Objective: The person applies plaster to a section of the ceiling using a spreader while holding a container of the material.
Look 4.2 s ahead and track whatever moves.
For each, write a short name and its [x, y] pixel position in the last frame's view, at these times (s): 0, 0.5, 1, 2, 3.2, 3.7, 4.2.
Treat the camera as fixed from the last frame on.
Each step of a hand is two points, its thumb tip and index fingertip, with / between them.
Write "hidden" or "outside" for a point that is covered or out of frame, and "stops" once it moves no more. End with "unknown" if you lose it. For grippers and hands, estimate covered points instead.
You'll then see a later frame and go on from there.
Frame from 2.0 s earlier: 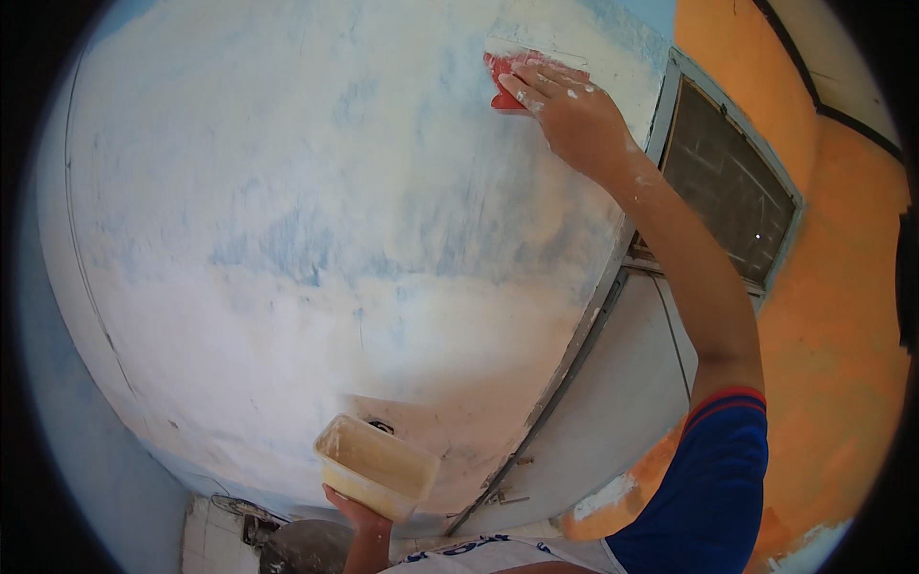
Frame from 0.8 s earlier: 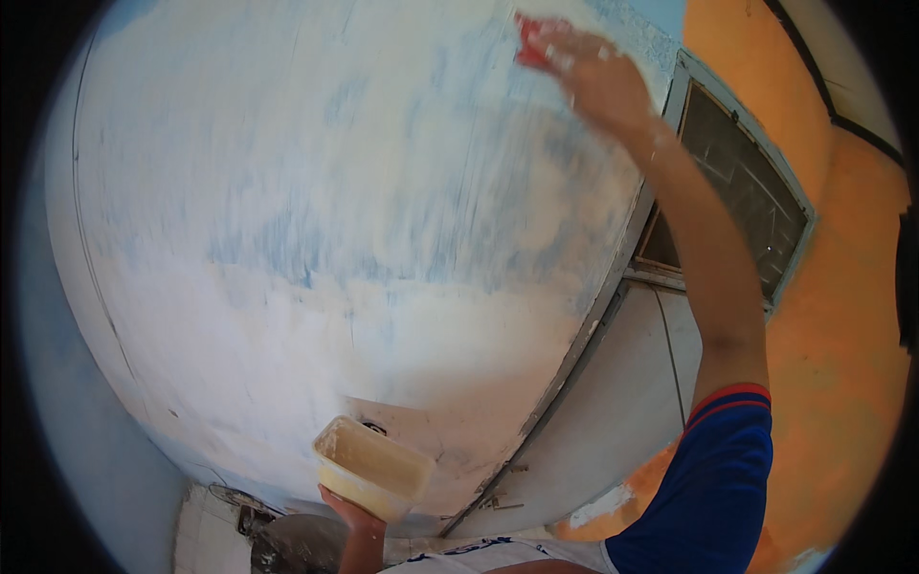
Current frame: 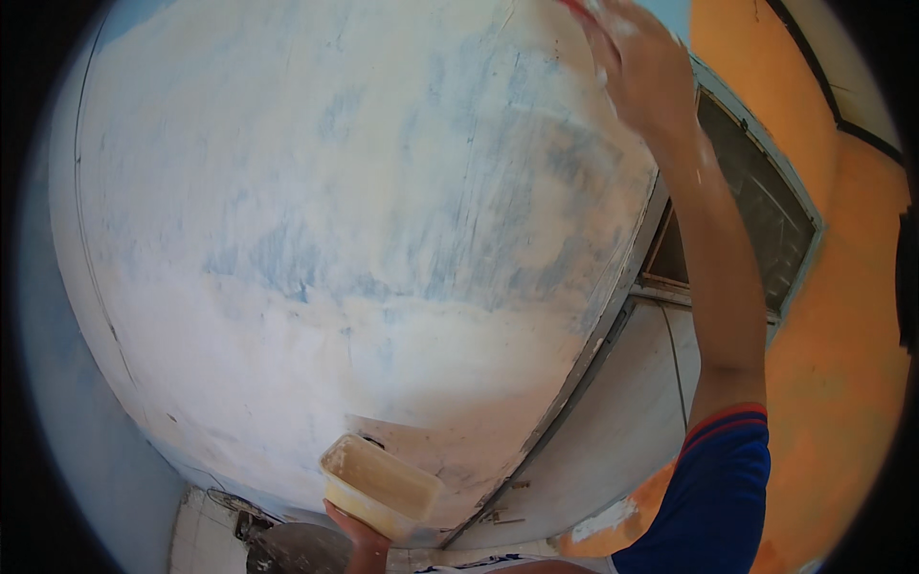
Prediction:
red plastic spreader: [580, 10] [579, 38] [543, 88] [388, 197] [551, 87] [505, 109] [380, 411]
cream rectangular plaster container: [381, 485] [378, 483] [374, 485] [365, 489] [359, 482] [358, 488] [348, 470]
left hand: [323, 498]/[348, 472] [322, 497]/[346, 470] [315, 499]/[341, 470] [309, 501]/[333, 475] [307, 488]/[332, 468] [306, 493]/[333, 473] [293, 483]/[315, 455]
right hand: [592, 45]/[547, 14] [587, 84]/[564, 55] [565, 123]/[532, 97] [444, 182]/[404, 162] [540, 115]/[513, 89] [512, 153]/[480, 131] [391, 411]/[380, 401]

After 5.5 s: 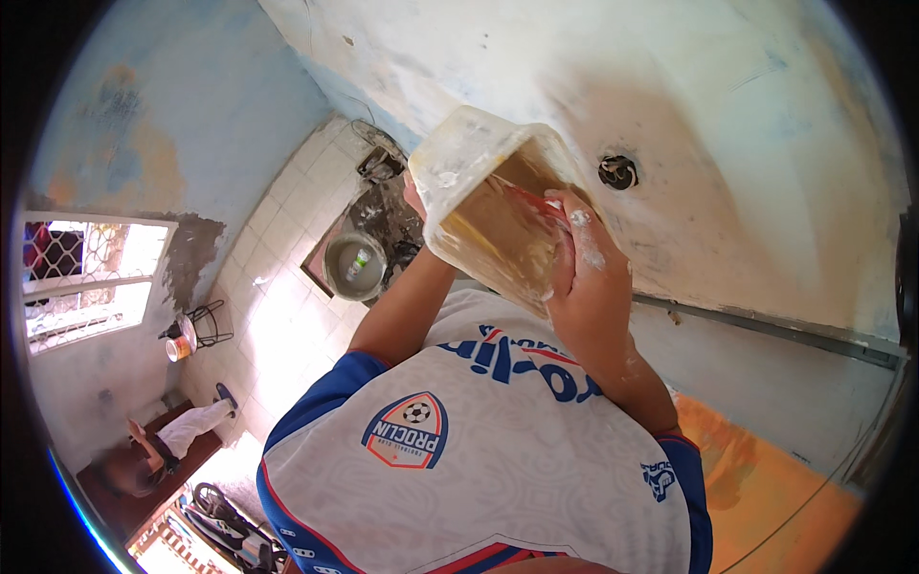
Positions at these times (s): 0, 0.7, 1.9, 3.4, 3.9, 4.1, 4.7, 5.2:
red plastic spreader: [534, 208] [522, 216] [600, 222] hidden hidden hidden hidden hidden
cream rectangular plaster container: [503, 208] [498, 215] [508, 221] [534, 179] [535, 188] [540, 189] [567, 200] [557, 207]
left hand: [409, 168]/[468, 137] [400, 179]/[455, 147] [435, 174]/[485, 155] [457, 160]/[506, 145] [465, 161]/[513, 148] [472, 160]/[517, 148] [492, 164]/[542, 156] [493, 175]/[543, 164]
right hand: [567, 238]/[553, 192] [548, 241]/[534, 193] [631, 238]/[642, 185] unknown

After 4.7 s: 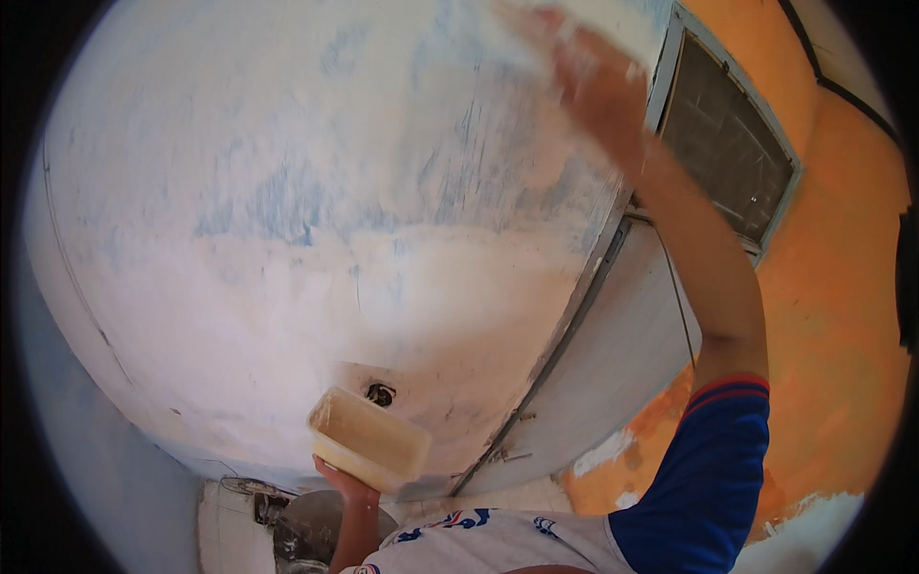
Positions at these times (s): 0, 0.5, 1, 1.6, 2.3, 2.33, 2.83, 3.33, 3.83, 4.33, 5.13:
red plastic spreader: [540, 26] [490, 38] [453, 105] outside outside outside outside [525, 5] [424, 184] [400, 198] [447, 65]
cream rectangular plaster container: [369, 438] [368, 446] [371, 446] [390, 448] [388, 454] [390, 453] [386, 452] [390, 453] [390, 457] [373, 452] [372, 453]
left hand: [313, 454]/[334, 427] [319, 459]/[339, 431] [321, 468]/[339, 437] [335, 475]/[351, 443] [333, 482]/[351, 450] [335, 482]/[352, 450] [335, 479]/[350, 450] [334, 478]/[352, 448] [333, 478]/[352, 448] [318, 472]/[336, 443] [318, 469]/[339, 443]
right hand: [539, 74]/[527, 37] [514, 83]/[488, 48] [488, 113]/[458, 90] [527, 32]/[496, 10] outside outside outside [545, 30]/[521, 4] [461, 169]/[435, 156] [419, 201]/[405, 190] [473, 72]/[444, 55]

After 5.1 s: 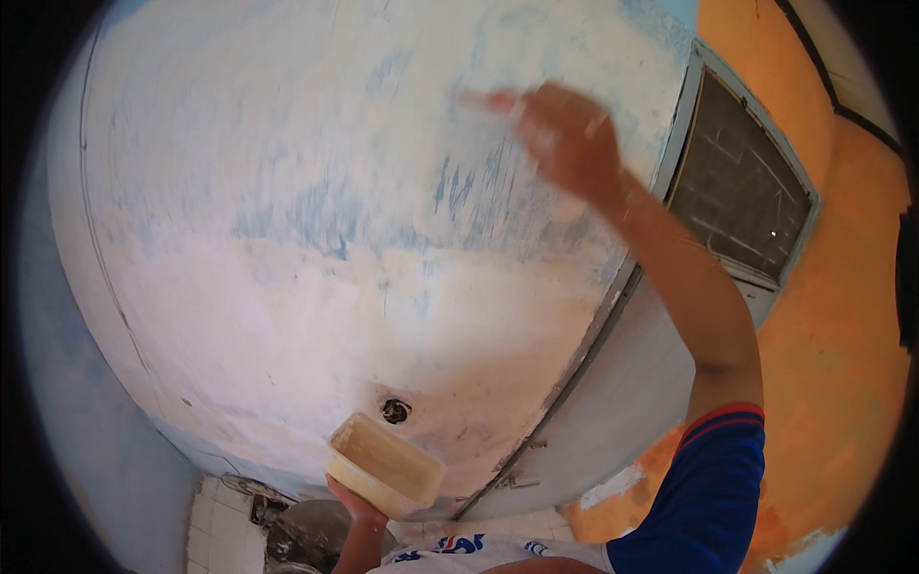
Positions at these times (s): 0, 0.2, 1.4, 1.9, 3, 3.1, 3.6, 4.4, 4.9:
red plastic spreader: [492, 102] [614, 7] [619, 2] outside [605, 57] [580, 69] [529, 176] [493, 212] [562, 72]
right hand: [516, 110]/[491, 92] [613, 2]/outside [613, 4]/outside [604, 9]/outside [604, 87]/[600, 70] [590, 100]/[589, 85] [545, 220]/[538, 204] [503, 251]/[491, 238] [568, 85]/[560, 64]

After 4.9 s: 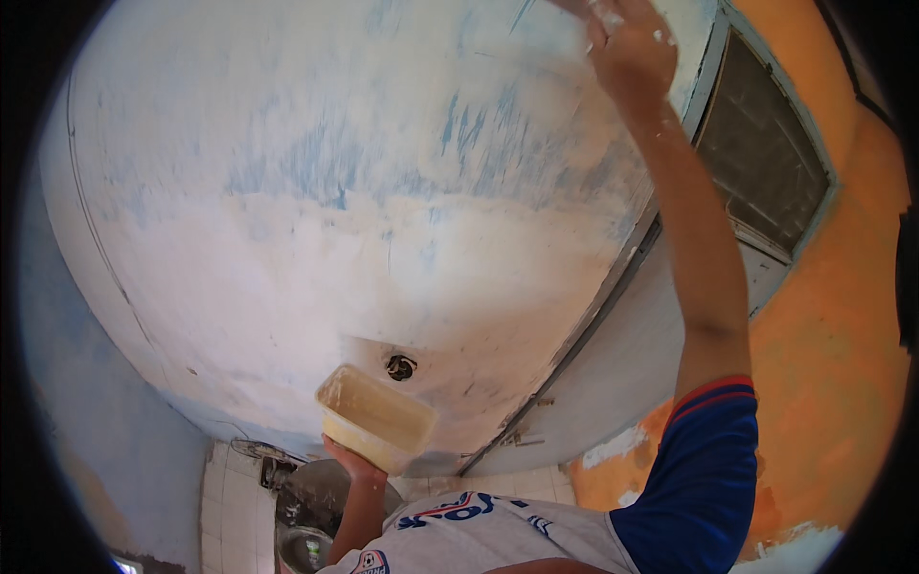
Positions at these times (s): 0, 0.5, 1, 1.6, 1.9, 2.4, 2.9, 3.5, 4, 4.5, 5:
red plastic spreader: [577, 7] [612, 28] [546, 48] [550, 5] outside outside [537, 1] [469, 111] [440, 244] [425, 265] [425, 264]
cream rectangular plaster container: [376, 418] [375, 418] [376, 417] [382, 416] [394, 418] [391, 406] [384, 411] [380, 421] [375, 424] stops
right hand: [584, 21]/outside [614, 54]/[598, 27] [559, 69]/[561, 52] [573, 32]/[568, 20] [534, 28]/[523, 4] outside outside [494, 144]/[485, 116] [470, 253]/[451, 243] [453, 278]/[434, 263] [464, 271]/[440, 258]

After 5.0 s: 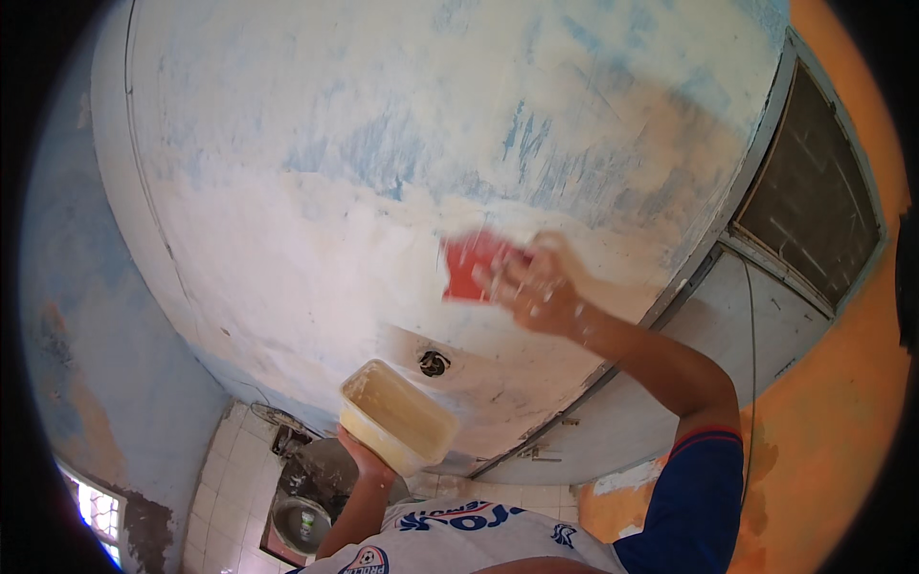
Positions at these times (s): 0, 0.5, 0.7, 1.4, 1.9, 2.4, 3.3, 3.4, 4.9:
red plastic spreader: [480, 267] [574, 178] [499, 297] [639, 151] [602, 201] [613, 198] [503, 270] [504, 272] [551, 100]
cream rectangular plaster container: [398, 416] [406, 402] [412, 404] [413, 401] [409, 399] [408, 403] [413, 407] stops
left hand: [340, 423]/[372, 399] [350, 409]/[378, 388] [356, 406]/[385, 386] [356, 403]/[385, 383] [351, 401]/[380, 379] [351, 408]/[379, 387] [355, 410]/[385, 390] stops
right hand: [517, 280]/[495, 263] [588, 216]/[579, 193] [530, 301]/[510, 290] [627, 201]/[624, 167] [614, 243]/[609, 215] [623, 233]/[621, 202] [540, 277]/[520, 264] [544, 272]/[525, 259] [591, 133]/[567, 112]

